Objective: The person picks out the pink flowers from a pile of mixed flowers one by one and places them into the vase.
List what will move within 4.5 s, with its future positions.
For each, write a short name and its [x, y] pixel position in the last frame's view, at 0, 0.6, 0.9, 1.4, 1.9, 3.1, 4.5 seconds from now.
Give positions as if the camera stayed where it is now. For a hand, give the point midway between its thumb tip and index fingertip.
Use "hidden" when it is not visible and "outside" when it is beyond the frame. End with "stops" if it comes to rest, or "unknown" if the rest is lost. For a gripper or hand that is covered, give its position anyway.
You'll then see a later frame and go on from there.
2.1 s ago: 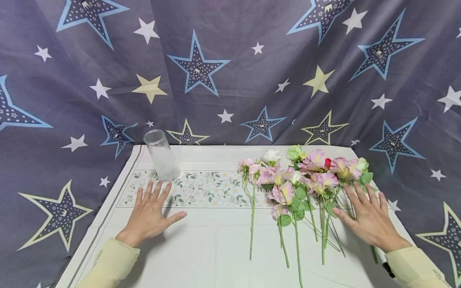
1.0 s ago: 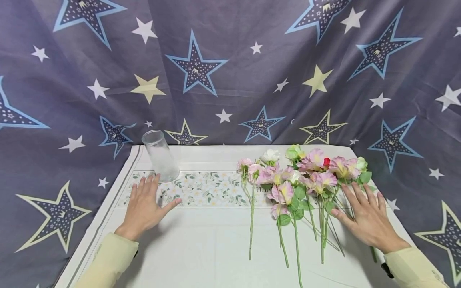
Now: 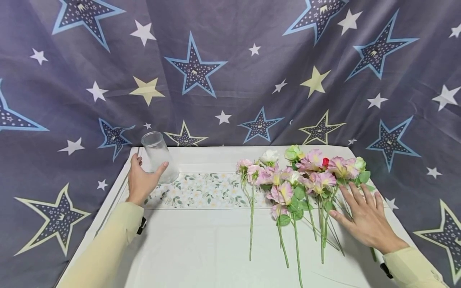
clear glass vase: [159, 157] [159, 156] [159, 156] [159, 156] [165, 159] [191, 168] [208, 176]
left hand: [146, 157] [152, 152] [153, 152] [153, 152] [159, 155] [184, 163] [201, 171]

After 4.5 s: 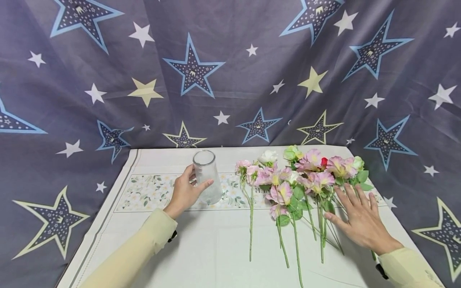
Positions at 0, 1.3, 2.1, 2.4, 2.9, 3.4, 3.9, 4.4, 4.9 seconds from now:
pale pink peony stem with bud: [249, 172] [249, 172] [249, 172] [249, 172] [249, 172] [249, 172] [250, 172] [238, 170] [251, 150]
left hand: [200, 171] [194, 197] [202, 207] [204, 209] [206, 209] [206, 210] [208, 210] [209, 210] [213, 210]
right hand: [325, 198] [308, 198] [285, 206] [272, 214] [257, 223] [248, 234] [249, 234] [248, 227] [250, 221]

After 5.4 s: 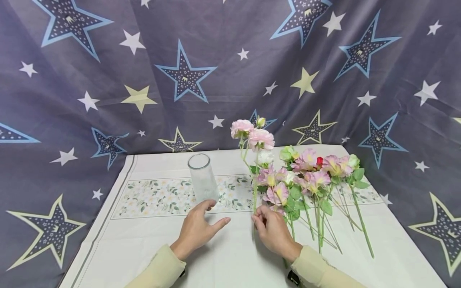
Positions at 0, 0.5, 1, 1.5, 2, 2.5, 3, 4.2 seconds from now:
pale pink peony stem with bud: [254, 138] [257, 134] [250, 136] [247, 141] [243, 142] [229, 144] [208, 130] [144, 78]
left hand: [218, 209] [228, 204] [242, 201] [246, 200] [245, 199] [240, 194] [228, 181] [193, 142]
right hand: [247, 218] [246, 217] [242, 219] [241, 221] [240, 219] [239, 213] [242, 213] [243, 214]

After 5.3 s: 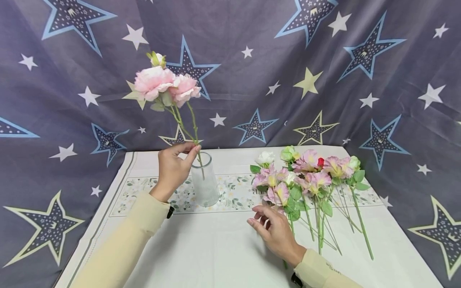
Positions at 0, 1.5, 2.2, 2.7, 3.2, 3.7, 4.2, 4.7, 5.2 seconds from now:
pale pink peony stem with bud: [168, 88] [184, 128] stops
left hand: [194, 146] [188, 172] [197, 190] [206, 202] [212, 208] [212, 210] stops
right hand: [244, 214] [247, 212] [255, 207] [262, 203] [270, 204] [272, 218] [271, 222] [272, 220] [268, 215]

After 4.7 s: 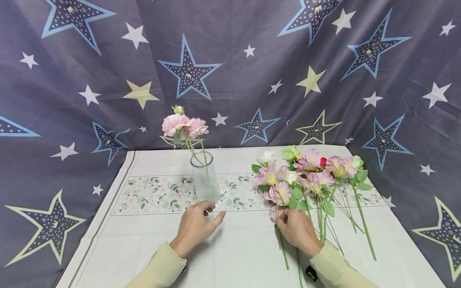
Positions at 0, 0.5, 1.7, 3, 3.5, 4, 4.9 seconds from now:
pink and yellow iris stem: [269, 175] [266, 168] [264, 160] [258, 167] [256, 168] [251, 164] [221, 140]
left hand: [214, 211] [217, 210] [231, 202] [251, 192] [250, 192] [245, 187] [222, 163]
right hand: [274, 220] [270, 215] [258, 211] [248, 213] [247, 213] [248, 210] [256, 207]

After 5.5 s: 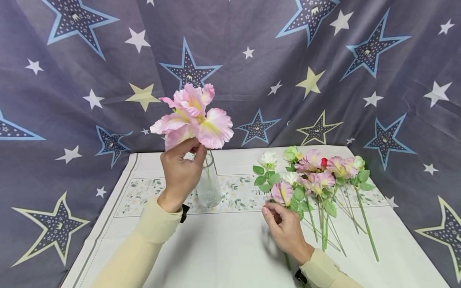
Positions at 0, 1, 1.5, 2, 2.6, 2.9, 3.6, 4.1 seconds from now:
pink and yellow iris stem: [193, 119] [181, 115] [189, 126] [198, 131] [210, 141] [212, 155] stops
left hand: [199, 144] [190, 135] [193, 143] [198, 150] [198, 161] [191, 162] [190, 170] [200, 183]
right hand: [256, 207] [257, 207] [257, 207] [257, 208] [257, 208] [257, 208] [259, 207] [266, 204]

